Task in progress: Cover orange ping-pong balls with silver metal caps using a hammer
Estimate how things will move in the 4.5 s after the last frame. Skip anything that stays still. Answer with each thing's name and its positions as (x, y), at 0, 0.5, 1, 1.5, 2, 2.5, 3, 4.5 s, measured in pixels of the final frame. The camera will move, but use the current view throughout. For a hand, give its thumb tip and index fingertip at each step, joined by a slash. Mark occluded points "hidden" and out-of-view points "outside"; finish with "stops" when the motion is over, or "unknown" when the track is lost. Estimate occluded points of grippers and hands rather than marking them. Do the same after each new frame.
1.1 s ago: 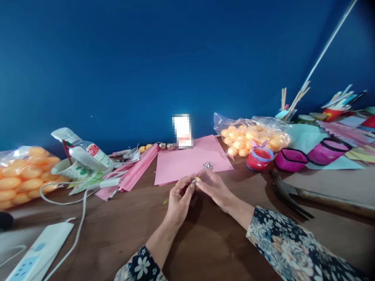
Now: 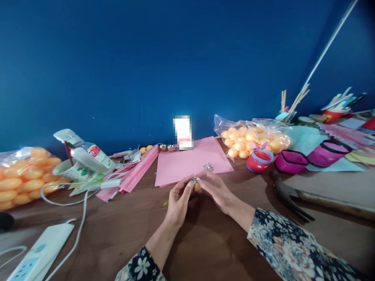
orange ping-pong ball partly covered with silver caps: (196, 184) (196, 183) (196, 181) (197, 181) (197, 182) (196, 181) (189, 177) (192, 180)
left hand: (192, 184)/(193, 176) (196, 186)/(195, 177) (196, 186)/(194, 176) (197, 187)/(194, 175) (195, 186)/(193, 174) (194, 185)/(192, 174) (185, 180)/(186, 174) (188, 181)/(189, 175)
right hand: (198, 180)/(197, 179) (198, 182)/(197, 179) (199, 183)/(197, 177) (201, 181)/(198, 176) (202, 180)/(199, 176) (199, 182)/(197, 175) (212, 168)/(208, 163) (216, 163)/(214, 165)

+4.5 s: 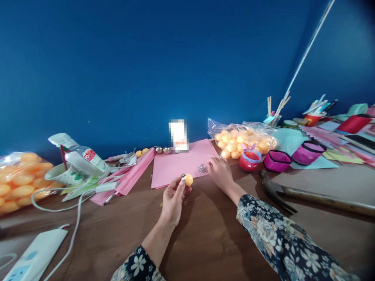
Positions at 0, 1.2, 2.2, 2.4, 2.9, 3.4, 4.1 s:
right hand: (210, 164)/(208, 166) (202, 175)/(198, 176) (197, 180)/(192, 179) (197, 180)/(192, 178) (197, 177)/(195, 179) (194, 178)/(193, 181) (193, 180)/(192, 183)

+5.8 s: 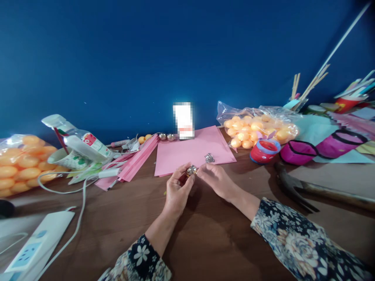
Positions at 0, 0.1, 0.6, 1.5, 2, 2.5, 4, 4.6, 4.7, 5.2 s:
right hand: (198, 172)/(198, 176) (199, 172)/(198, 176) (198, 172)/(198, 176) (198, 172)/(198, 176) (197, 172)/(198, 176) (196, 172)/(198, 176) (200, 173)/(196, 166) (201, 175)/(198, 166) (201, 175)/(198, 166) (200, 175)/(201, 170)

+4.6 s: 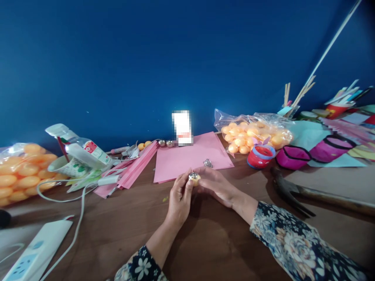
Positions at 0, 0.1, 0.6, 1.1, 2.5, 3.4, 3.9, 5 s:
left hand: (192, 181)/(193, 171) (195, 183)/(193, 170) (196, 184)/(195, 171) (199, 186)/(192, 173) (192, 181)/(190, 170) (194, 181)/(193, 174) (191, 180)/(190, 172) (186, 178)/(188, 171)

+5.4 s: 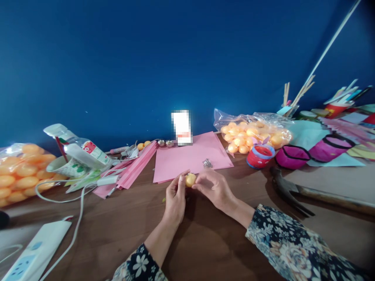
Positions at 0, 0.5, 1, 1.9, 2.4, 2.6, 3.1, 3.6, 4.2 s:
left hand: (184, 177)/(189, 171) (185, 177)/(187, 170) (188, 179)/(187, 170) (188, 179)/(187, 170) (190, 180)/(188, 171) (193, 181)/(190, 172) (194, 182)/(191, 173) (194, 182)/(192, 171) (191, 182)/(188, 168)
right hand: (195, 185)/(198, 183) (195, 184)/(197, 179) (196, 183)/(196, 180) (198, 183)/(196, 183) (198, 182)/(198, 180) (198, 182)/(198, 178) (200, 180)/(198, 178) (202, 178)/(200, 178) (198, 180)/(195, 172)

